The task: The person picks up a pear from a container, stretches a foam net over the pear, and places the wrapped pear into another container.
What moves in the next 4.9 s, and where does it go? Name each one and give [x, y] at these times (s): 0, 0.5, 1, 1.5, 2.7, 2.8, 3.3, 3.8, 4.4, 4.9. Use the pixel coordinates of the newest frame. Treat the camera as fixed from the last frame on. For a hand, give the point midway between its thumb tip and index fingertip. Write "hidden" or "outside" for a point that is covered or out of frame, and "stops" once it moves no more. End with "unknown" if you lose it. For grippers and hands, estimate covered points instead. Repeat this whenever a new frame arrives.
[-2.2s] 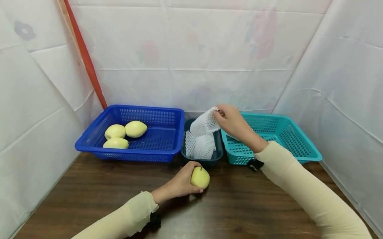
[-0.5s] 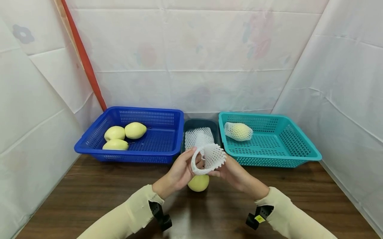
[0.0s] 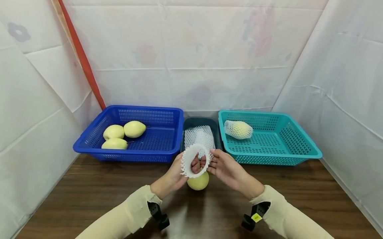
yellow pear: [198, 180] [198, 180] [198, 180] [198, 180] [199, 177] [200, 177] [199, 171] [200, 170] [197, 167] [200, 166]
white foam net: [196, 161] [202, 161] [200, 170] [199, 173] [199, 178] [199, 176] [199, 170] [200, 168] [197, 164] [200, 164]
left hand: [191, 155] [188, 151] [185, 161] [184, 165] [184, 169] [184, 168] [187, 166] [192, 167] [191, 163] [194, 164]
right hand: [203, 152] [203, 154] [202, 163] [201, 167] [200, 168] [200, 166] [202, 164] [201, 162] [203, 155] [193, 167]

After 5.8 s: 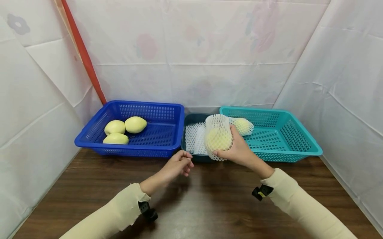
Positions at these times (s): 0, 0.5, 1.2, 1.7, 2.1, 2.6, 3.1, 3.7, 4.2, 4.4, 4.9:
yellow pear: [218, 141] [240, 118] [243, 130] [241, 137] [239, 139] [242, 139] [245, 139] stops
white foam net: [218, 137] [239, 115] [240, 128] [237, 136] [237, 139] [239, 138] [242, 138] stops
left hand: [186, 159] [166, 140] [163, 144] [160, 146] [160, 145] [160, 145] [160, 146] [160, 146] [161, 145] [160, 139] [128, 129]
right hand: [213, 138] [235, 118] [240, 131] [236, 138] [235, 140] [238, 137] [227, 138] [224, 150] stops

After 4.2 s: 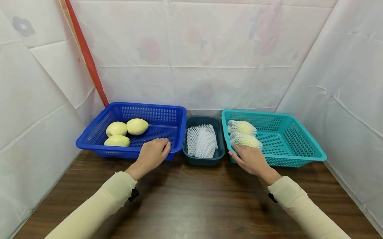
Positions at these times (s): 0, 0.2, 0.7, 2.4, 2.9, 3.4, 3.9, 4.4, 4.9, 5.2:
yellow pear: [117, 141] [117, 141] [117, 141] hidden [124, 136] [136, 128] [158, 125] [188, 137] [199, 146] [200, 155]
left hand: [162, 148] [162, 142] [129, 131] unknown
right hand: [226, 152] [226, 152] [226, 152] [226, 153] [226, 152] [226, 148] [211, 140] [189, 138] [195, 143] [197, 153]

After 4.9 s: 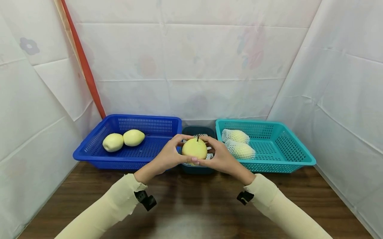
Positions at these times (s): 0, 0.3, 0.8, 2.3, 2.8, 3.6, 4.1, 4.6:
yellow pear: [194, 151] [196, 160] [197, 173] [195, 184] stops
white foam net: [201, 148] [201, 148] [201, 148] [201, 148] [198, 149] [198, 150] [201, 145] [202, 139]
left hand: [191, 148] [193, 158] [193, 173] [191, 185] stops
right hand: [191, 150] [193, 159] [193, 173] [195, 157] [191, 159] [190, 156] [196, 141] [201, 130]

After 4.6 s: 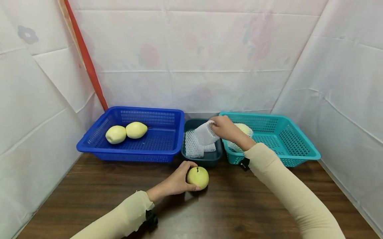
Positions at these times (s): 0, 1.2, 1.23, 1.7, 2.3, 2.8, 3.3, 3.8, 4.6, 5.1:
white foam net: [206, 133] [199, 151] [198, 151] [199, 156] [192, 157] [197, 163] [197, 171] [197, 174] [197, 178] [198, 179]
left hand: [193, 178] [178, 144] [178, 144] [186, 146] [186, 150] [182, 150] [183, 160] [184, 164] [183, 172] [185, 168]
right hand: [204, 124] [199, 138] [200, 137] [196, 148] [200, 147] [198, 152] [199, 162] [199, 166] [200, 171] [201, 171]

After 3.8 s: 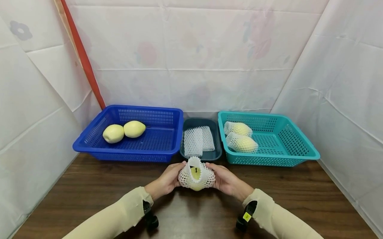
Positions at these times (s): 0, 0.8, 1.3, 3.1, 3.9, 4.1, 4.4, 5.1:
yellow pear: [196, 179] [196, 178] [197, 179] [200, 172] [226, 138] [238, 127] [253, 117] [263, 113]
white foam net: [196, 175] [196, 179] [196, 179] [199, 170] [225, 135] [237, 124] [251, 113] [259, 110]
left hand: [183, 164] [182, 172] [184, 168] [194, 168] [178, 152] [170, 144] [163, 141] [159, 148]
right hand: [198, 166] [198, 171] [200, 171] [192, 170] [220, 136] [232, 127] [248, 117] [260, 114]

